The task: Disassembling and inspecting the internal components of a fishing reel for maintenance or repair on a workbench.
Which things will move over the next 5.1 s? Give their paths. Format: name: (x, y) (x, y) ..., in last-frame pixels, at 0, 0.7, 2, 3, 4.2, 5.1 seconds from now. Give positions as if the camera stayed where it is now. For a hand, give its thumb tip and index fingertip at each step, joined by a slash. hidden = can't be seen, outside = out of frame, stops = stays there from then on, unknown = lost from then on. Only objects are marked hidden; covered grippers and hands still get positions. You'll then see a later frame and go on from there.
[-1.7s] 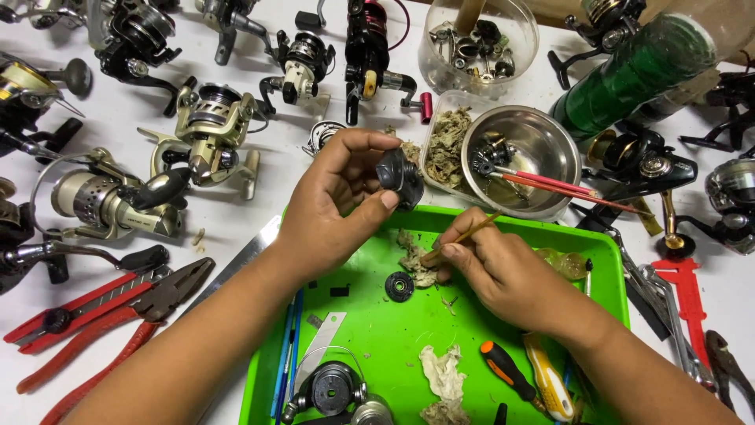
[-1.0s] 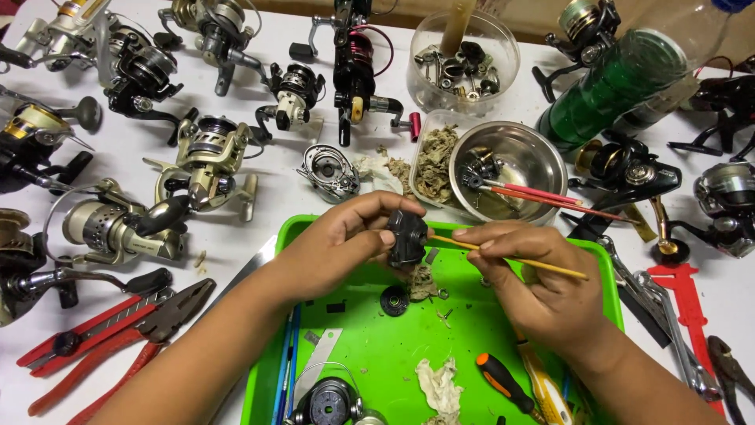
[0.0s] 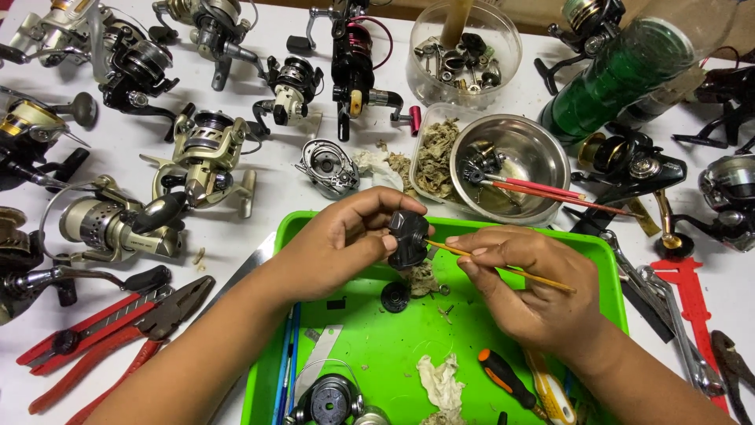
black reel body housing: (408, 240) (411, 241) (409, 244) (409, 246) (408, 248) (401, 258)
thin yellow paintbrush: (499, 266) (503, 265) (501, 258) (502, 265) (497, 264) (489, 288)
left hand: (394, 239)/(420, 213) (395, 250)/(427, 211) (396, 238)/(433, 217) (395, 242)/(437, 226) (395, 242)/(436, 228) (399, 240)/(432, 252)
right hand: (464, 264)/(482, 262) (468, 265)/(487, 265) (467, 264)/(488, 257) (467, 269)/(488, 264) (460, 270)/(474, 265) (461, 292)/(465, 293)

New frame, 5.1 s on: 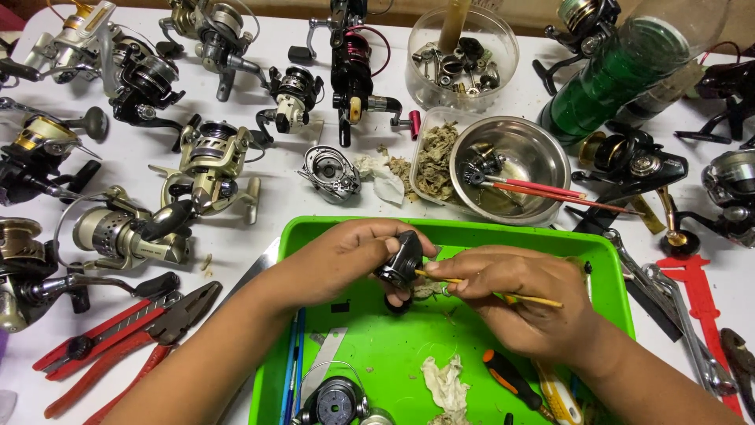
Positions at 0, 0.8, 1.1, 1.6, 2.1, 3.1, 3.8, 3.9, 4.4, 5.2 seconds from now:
black reel body housing: (401, 260) (401, 261) (397, 246) (373, 211) (367, 212) (372, 220) (370, 220) (370, 219) (376, 217) (445, 215)
thin yellow paintbrush: (487, 288) (482, 316) (503, 321) (492, 244) (458, 248) (442, 251) (444, 247) (445, 245) (458, 259) (628, 200)
left hand: (398, 242)/(432, 254) (403, 240)/(430, 257) (396, 224)/(425, 240) (356, 197)/(398, 198) (350, 202)/(392, 199) (356, 207)/(399, 209) (352, 207)/(398, 210) (351, 207)/(398, 209) (362, 212)/(404, 196) (430, 216)/(459, 180)
right hand: (460, 293)/(463, 293) (476, 324)/(459, 315) (481, 324)/(474, 317) (467, 262)/(469, 248) (439, 266)/(434, 262) (430, 264)/(425, 266) (432, 257)/(428, 260) (433, 255)/(427, 259) (430, 266)/(433, 260) (566, 223)/(578, 199)

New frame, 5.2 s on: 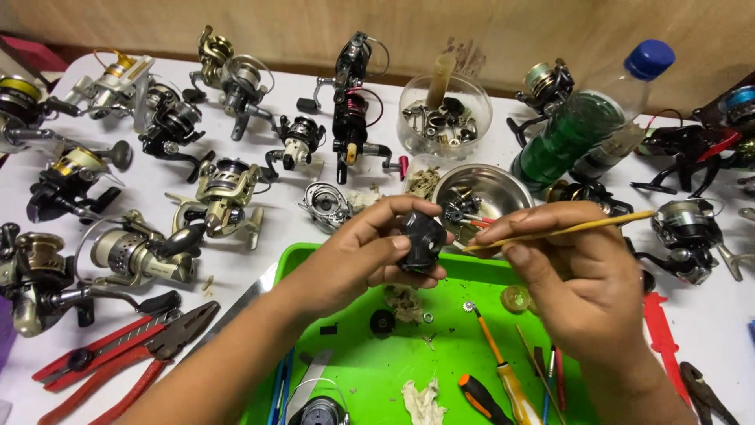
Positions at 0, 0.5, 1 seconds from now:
thin yellow paintbrush: (557, 231) (521, 241) (500, 256)
left hand: (408, 242)/(433, 214) (406, 249)/(429, 225) (410, 246)/(430, 234)
right hand: (513, 249)/(522, 230) (483, 254)/(491, 243) (467, 264)/(472, 255)

